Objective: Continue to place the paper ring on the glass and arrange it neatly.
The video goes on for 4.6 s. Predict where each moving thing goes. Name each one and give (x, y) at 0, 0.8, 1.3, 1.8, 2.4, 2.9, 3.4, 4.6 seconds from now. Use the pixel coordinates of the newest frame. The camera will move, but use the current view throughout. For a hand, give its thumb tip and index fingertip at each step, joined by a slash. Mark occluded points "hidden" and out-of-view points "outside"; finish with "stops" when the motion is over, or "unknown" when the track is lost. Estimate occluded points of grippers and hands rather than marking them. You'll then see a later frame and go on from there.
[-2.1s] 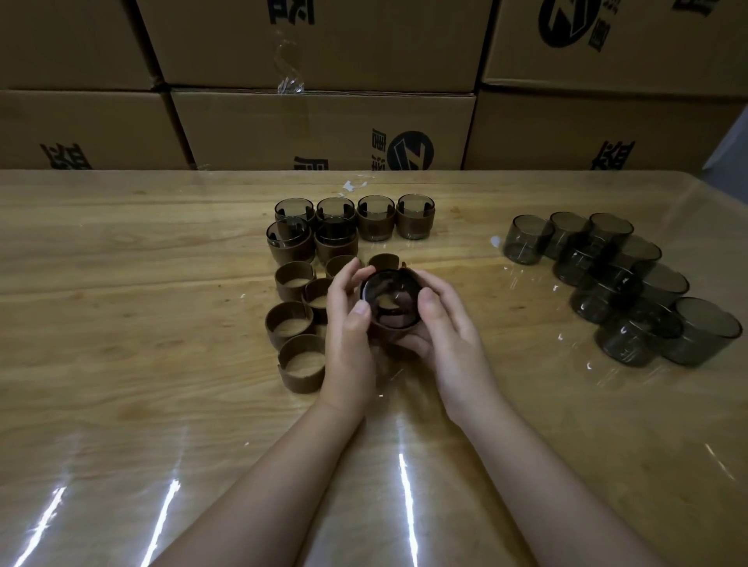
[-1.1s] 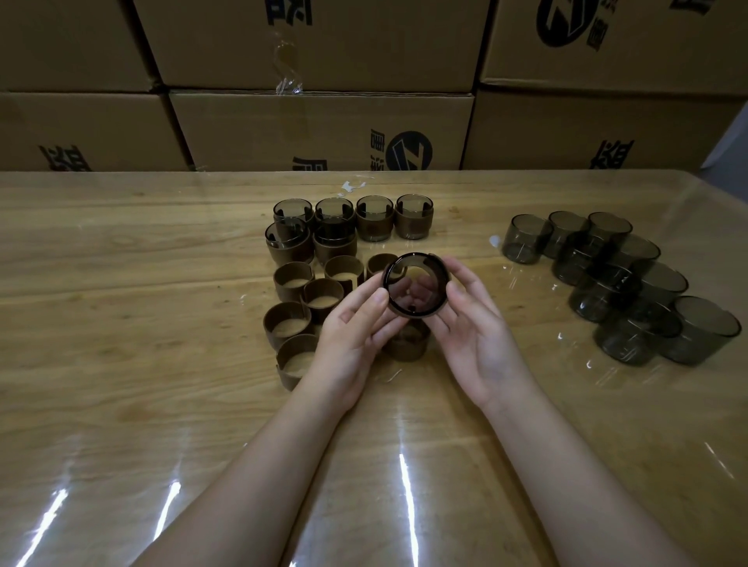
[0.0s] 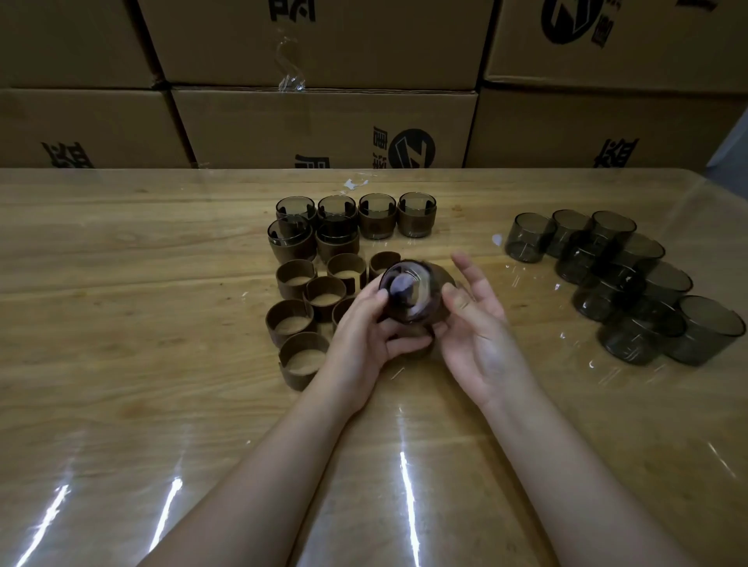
smoky glass with brown paper ring: (415, 292) (394, 279) (404, 284) (412, 286) (412, 285) (412, 286) (412, 286) (400, 272)
left hand: (393, 289)/(411, 276) (376, 292)/(403, 281) (388, 303)/(385, 260) (403, 308)/(387, 257) (404, 305)/(387, 259) (403, 304)/(387, 259) (403, 303)/(387, 260) (381, 290)/(375, 272)
right hand: (436, 287)/(444, 251) (409, 308)/(424, 257) (418, 304)/(429, 256) (420, 298)/(432, 256) (419, 295)/(432, 255) (420, 294)/(432, 255) (421, 296)/(431, 256) (408, 307)/(432, 259)

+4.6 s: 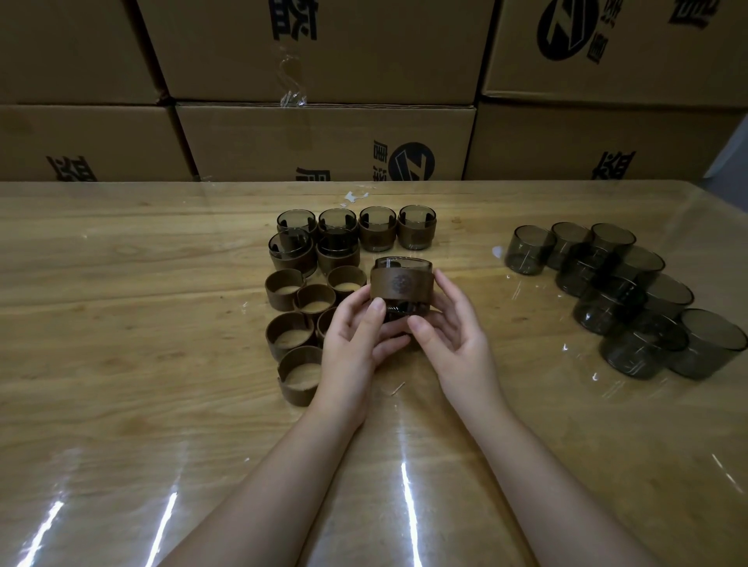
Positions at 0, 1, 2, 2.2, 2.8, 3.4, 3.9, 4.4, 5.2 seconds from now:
smoky glass with brown paper ring: (401, 286) (403, 287) (463, 282) (433, 237) (383, 250) stops
smoky glass cup: (529, 250) (529, 250) (529, 250) (529, 250) (529, 250) (529, 250) (527, 245) (526, 249) (384, 302)
left hand: (382, 304)/(376, 285) (387, 300)/(377, 283) (427, 359)/(432, 310) (409, 349)/(433, 311) (410, 350)/(432, 326) (409, 349)/(431, 324) (417, 346)/(433, 321) (416, 339)/(431, 323) (382, 300)/(389, 294)
right hand: (408, 321)/(432, 273) (410, 319)/(431, 272) (464, 284)/(489, 276) (426, 253)/(440, 250) (388, 261)/(391, 252) (394, 258)/(398, 230) (513, 259)/(507, 250) (516, 269)/(512, 275) (424, 324)/(391, 326)

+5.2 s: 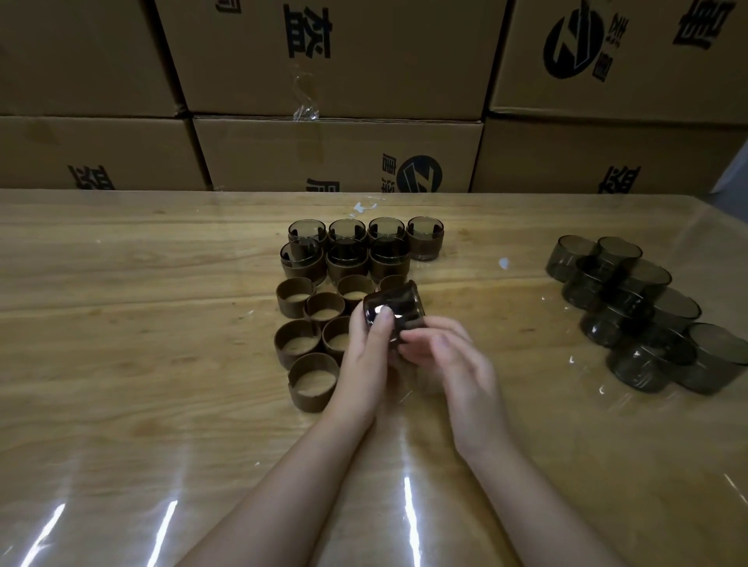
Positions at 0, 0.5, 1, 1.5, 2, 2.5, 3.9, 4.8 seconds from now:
left hand: (393, 310)/(398, 304) (359, 301)/(424, 330) (367, 298)/(423, 353) (382, 304)/(398, 311) (396, 309)/(374, 299) (434, 331)/(378, 296) (376, 300)/(402, 316) (410, 323)/(360, 292)
right hand: (433, 333)/(401, 335) (407, 345)/(425, 298) (408, 341)/(420, 293) (411, 338)/(413, 306) (406, 342)/(414, 303) (423, 332)/(424, 290) (427, 327)/(417, 291) (417, 334)/(422, 292)

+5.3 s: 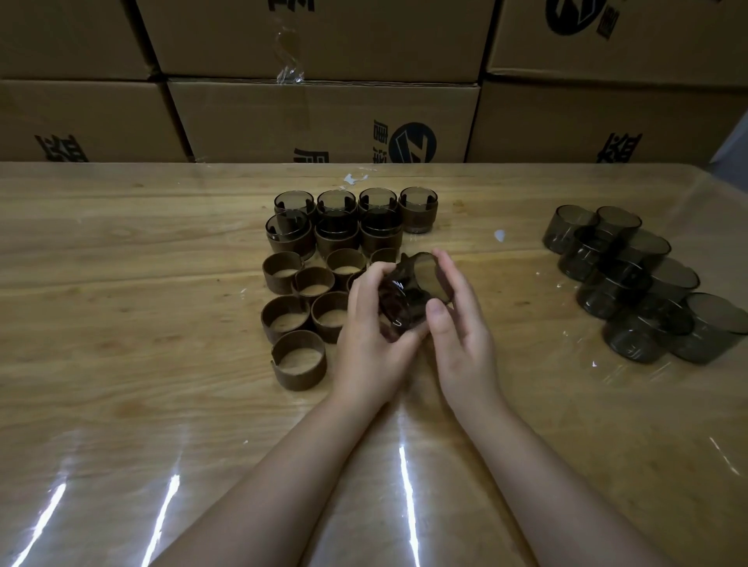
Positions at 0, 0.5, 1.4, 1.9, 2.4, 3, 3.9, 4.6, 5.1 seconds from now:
smoky glass cup: (415, 290) (421, 309) (430, 290) (409, 301) (410, 312) (414, 312) (400, 345) (414, 324) (425, 316)
left hand: (433, 316)/(400, 263) (435, 321)/(409, 268) (412, 310)/(404, 258) (399, 298)/(392, 259) (382, 294)/(401, 269) (419, 311)/(397, 255) (399, 324)/(411, 309) (407, 295)/(423, 313) (446, 323)/(405, 281)
right hand: (428, 298)/(438, 249) (441, 299)/(421, 275) (432, 296)/(449, 264) (410, 307)/(425, 263) (395, 321)/(413, 275) (432, 298)/(425, 266) (366, 350)/(398, 293) (404, 319)/(415, 287) (467, 293)/(410, 307)

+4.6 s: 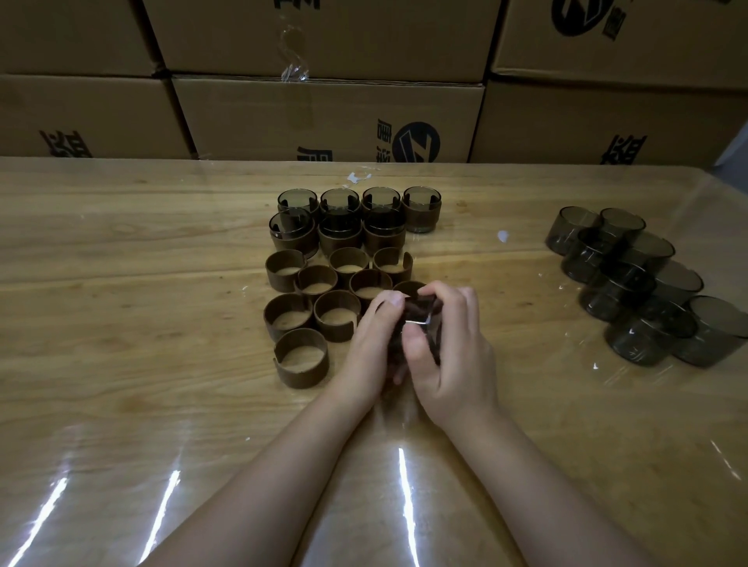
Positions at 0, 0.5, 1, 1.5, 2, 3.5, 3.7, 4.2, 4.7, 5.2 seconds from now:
smoky glass cup: (417, 324) (428, 316) (424, 319) (401, 313) (380, 316) (414, 316) (426, 322) (427, 322) (428, 322) (410, 322)
brown paper ring: (409, 290) hidden hidden hidden (415, 302) (439, 316) (440, 319) (438, 320) (438, 320) (413, 325)
left hand: (411, 294)/(426, 312) (449, 322)/(408, 281) (468, 342)/(415, 285) (439, 330)/(397, 276) (341, 275)/(381, 292) (434, 309)/(410, 275) (459, 332)/(424, 283) (446, 322)/(433, 290) (444, 324)/(425, 283) (387, 294)/(375, 252)
right hand: (408, 318)/(419, 286) (470, 293)/(413, 306) (458, 296)/(419, 303) (435, 298)/(408, 355) (422, 325)/(415, 302) (459, 280)/(425, 293) (454, 277)/(430, 287) (449, 276)/(414, 293) (458, 281)/(420, 298) (435, 280)/(389, 302)

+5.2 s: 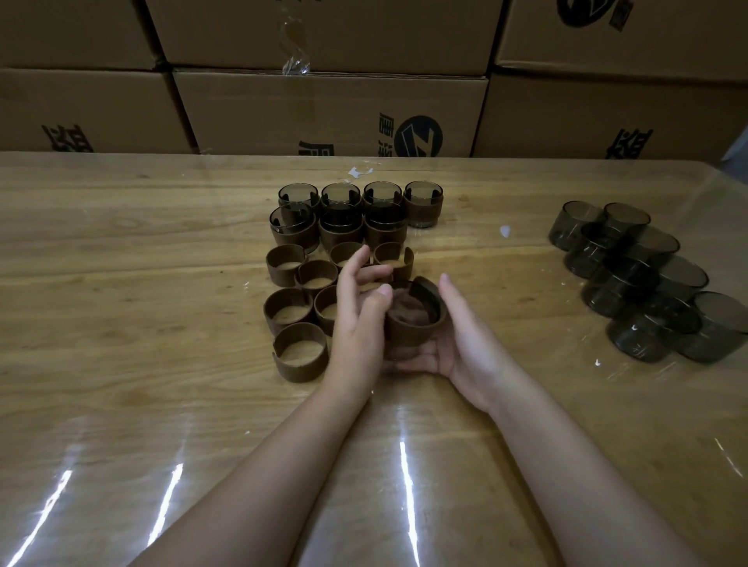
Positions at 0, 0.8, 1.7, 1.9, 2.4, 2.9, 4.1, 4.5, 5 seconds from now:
smoky glass cup: (410, 317) (426, 286) (427, 291) (430, 288) (417, 308) (412, 287) stops
brown paper ring: (414, 320) (426, 290) (427, 295) (430, 294) (422, 309) (411, 280) (409, 288) stops
left hand: (387, 289)/(375, 246) (398, 274)/(423, 274) (408, 285)/(430, 279) (406, 283)/(426, 274) (424, 307)/(419, 275) (379, 271)/(415, 273) (397, 283)/(398, 259) (399, 284)/(400, 264) (398, 283)/(389, 254)
right hand: (436, 275)/(390, 297) (460, 273)/(434, 269) (456, 277)/(428, 254) (458, 276)/(434, 253) (408, 318)/(411, 270) (428, 289)/(429, 256) (413, 305)/(426, 257) stops

